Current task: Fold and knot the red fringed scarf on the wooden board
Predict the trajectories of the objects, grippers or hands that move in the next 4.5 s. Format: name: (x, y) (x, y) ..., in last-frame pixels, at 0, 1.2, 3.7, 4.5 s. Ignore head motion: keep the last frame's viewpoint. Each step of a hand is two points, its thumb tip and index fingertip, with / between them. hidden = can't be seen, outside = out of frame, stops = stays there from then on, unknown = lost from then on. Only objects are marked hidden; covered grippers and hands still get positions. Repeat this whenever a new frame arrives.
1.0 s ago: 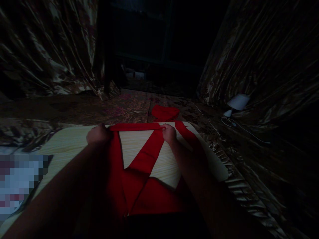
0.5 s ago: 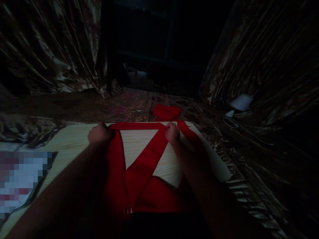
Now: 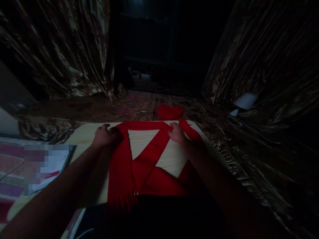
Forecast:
red fringed scarf: (146, 163) (147, 167) (154, 151) (153, 152)
right hand: (168, 130)/(168, 125) (152, 178)/(150, 169) (155, 167)/(161, 158) (176, 163)/(176, 157)

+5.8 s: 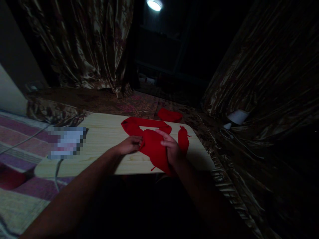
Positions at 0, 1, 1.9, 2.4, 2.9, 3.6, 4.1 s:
red fringed scarf: (155, 143) (156, 141) (158, 139) (160, 137) (161, 138) (163, 136) (163, 136)
right hand: (161, 144)/(157, 132) (167, 148)/(163, 145) (172, 146)/(178, 134) (168, 155)/(163, 150) (177, 152)/(178, 149) (188, 115)/(188, 115) (178, 115)/(179, 110)

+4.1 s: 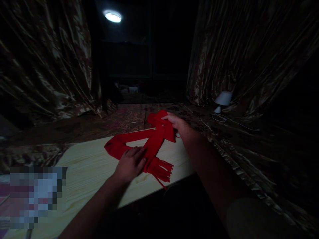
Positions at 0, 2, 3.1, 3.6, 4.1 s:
right hand: (161, 119)/(160, 114) (178, 139)/(174, 133) unknown

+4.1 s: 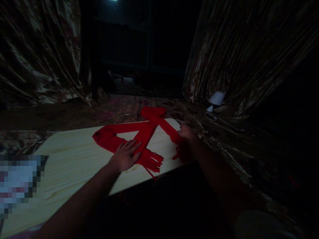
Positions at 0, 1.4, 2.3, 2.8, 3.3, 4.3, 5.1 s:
red fringed scarf: (145, 135) (134, 138) stops
left hand: (140, 153)/(140, 142) (125, 157)/(127, 146) (122, 155)/(124, 146) stops

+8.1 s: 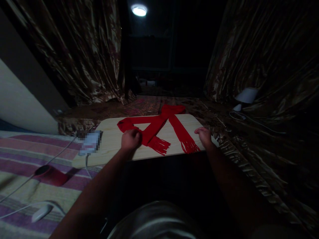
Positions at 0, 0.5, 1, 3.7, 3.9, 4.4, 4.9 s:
left hand: (139, 133)/(140, 132) (150, 140)/(149, 134) (152, 144)/(151, 133) (147, 138)/(146, 132) (148, 139)/(148, 133) (149, 142)/(151, 135) (149, 142)/(149, 134)

